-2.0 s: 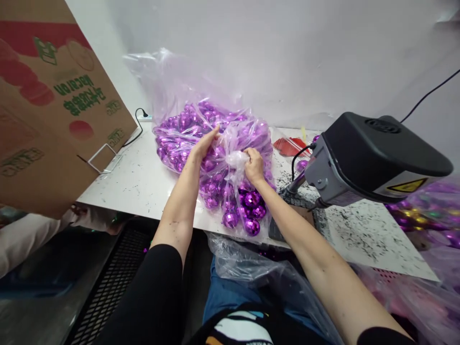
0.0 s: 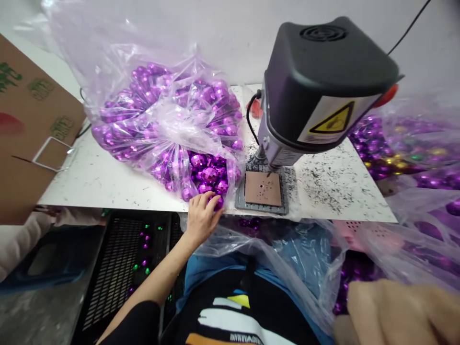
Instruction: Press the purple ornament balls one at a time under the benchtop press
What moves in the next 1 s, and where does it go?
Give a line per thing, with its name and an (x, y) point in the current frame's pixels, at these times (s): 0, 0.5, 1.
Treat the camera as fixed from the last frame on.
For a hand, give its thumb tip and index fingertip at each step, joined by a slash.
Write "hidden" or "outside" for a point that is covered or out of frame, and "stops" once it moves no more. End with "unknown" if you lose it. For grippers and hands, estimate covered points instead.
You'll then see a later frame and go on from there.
purple faceted ornament ball: (216, 201) (209, 192) (238, 197)
left hand: (219, 205)/(217, 193) (213, 196)/(208, 183) (232, 191)/(240, 186)

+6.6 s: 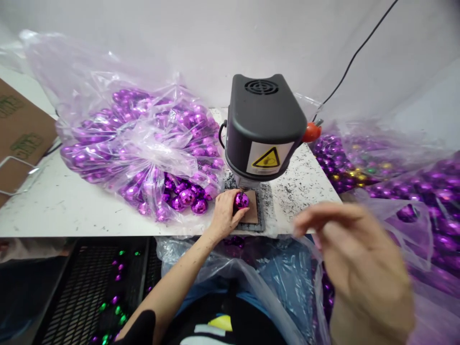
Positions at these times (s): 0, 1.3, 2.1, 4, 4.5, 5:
press lever with red knob: (310, 132) (326, 165) (305, 212) hidden hidden (322, 130)
purple faceted ornament ball: (187, 197) (187, 197) (187, 197) (187, 199) (212, 206) (235, 200)
left hand: (248, 207)/(242, 192) (248, 207)/(244, 195) (249, 208)/(243, 194) (192, 206)/(186, 194) (215, 214)/(214, 192) (239, 205)/(235, 189)
right hand: (324, 224)/(309, 212) (304, 156)/(304, 164) (285, 197)/(283, 198) unknown

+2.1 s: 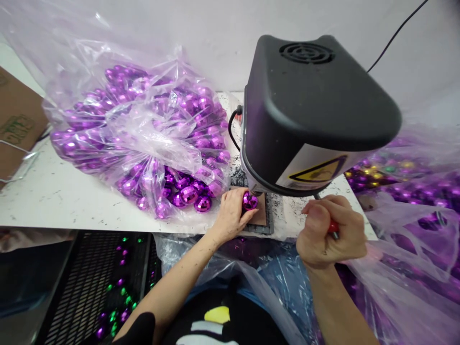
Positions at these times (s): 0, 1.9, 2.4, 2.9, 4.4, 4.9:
press lever with red knob: (331, 227) hidden hidden (374, 124) (335, 225) (326, 227)
purple faceted ornament ball: (189, 195) (188, 197) (217, 209) (241, 200) (249, 200) (249, 201)
left hand: (255, 208)/(249, 192) (193, 205)/(187, 191) (219, 218)/(219, 191) (245, 206)/(241, 187) (256, 208)/(251, 193) (255, 207)/(251, 193)

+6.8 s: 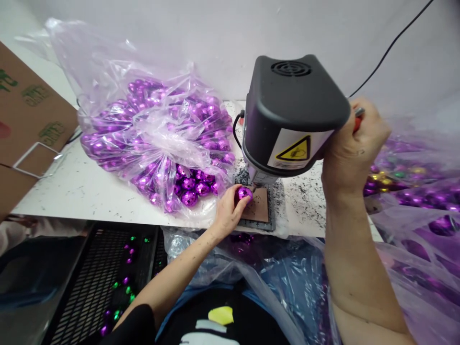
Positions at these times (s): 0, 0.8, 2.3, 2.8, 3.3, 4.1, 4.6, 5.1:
press lever with red knob: (357, 121) (355, 122) (320, 213) (302, 208) (360, 120) (357, 126) (355, 121) (356, 122)
purple faceted ornament ball: (244, 196) (250, 196) (252, 198) (252, 198) (248, 251) hidden hidden hidden
purple faceted ornament ball: (189, 199) (189, 199) (189, 199) (189, 199) (189, 199) (209, 180) (247, 196) (253, 198)
left hand: (246, 195)/(243, 186) (255, 201)/(249, 186) (258, 205)/(253, 190) (258, 205)/(253, 189) (253, 258)/(251, 231) (213, 185)/(210, 169) (250, 202)/(246, 186) (256, 204)/(254, 188)
right hand: (347, 98)/(331, 126) (345, 97)/(331, 128) (301, 201)/(298, 194) (292, 200)/(292, 193) (346, 97)/(336, 128) (341, 98)/(336, 130) (348, 101)/(331, 128) (347, 100)/(333, 129)

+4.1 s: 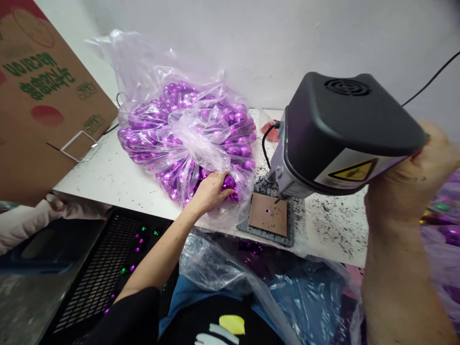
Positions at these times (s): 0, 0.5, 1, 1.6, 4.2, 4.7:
press lever with red knob: (420, 149) (420, 143) (421, 145) (426, 180) hidden hidden
purple faceted ornament ball: (228, 183) (266, 205) (272, 207) (271, 208) hidden hidden
clear plastic collection bag: (266, 275) (266, 275) (266, 275) (266, 275) (260, 275) (251, 276)
left hand: (232, 189)/(231, 173) (270, 212)/(267, 194) (275, 215)/(275, 198) (277, 213)/(273, 201) (231, 280)/(234, 266) (177, 188)/(162, 184)
right hand: (407, 119)/(387, 150) (420, 123)/(382, 147) (418, 122)/(384, 149) (401, 163)/(380, 170) (327, 242)/(320, 229) (231, 248)/(227, 235)

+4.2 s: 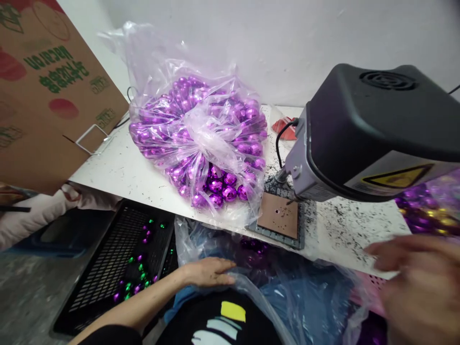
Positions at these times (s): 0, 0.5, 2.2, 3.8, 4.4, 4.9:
purple faceted ornament ball: hidden hidden hidden (217, 189) (242, 198) (266, 207)
left hand: (237, 276)/(240, 262) (186, 182)/(171, 178) (246, 195)/(245, 180) (224, 191)/(212, 177) (244, 201)/(241, 185) (270, 202)/(267, 196)
right hand: (344, 247)/(336, 233) (239, 245)/(234, 232) (153, 233)/(159, 220) unknown

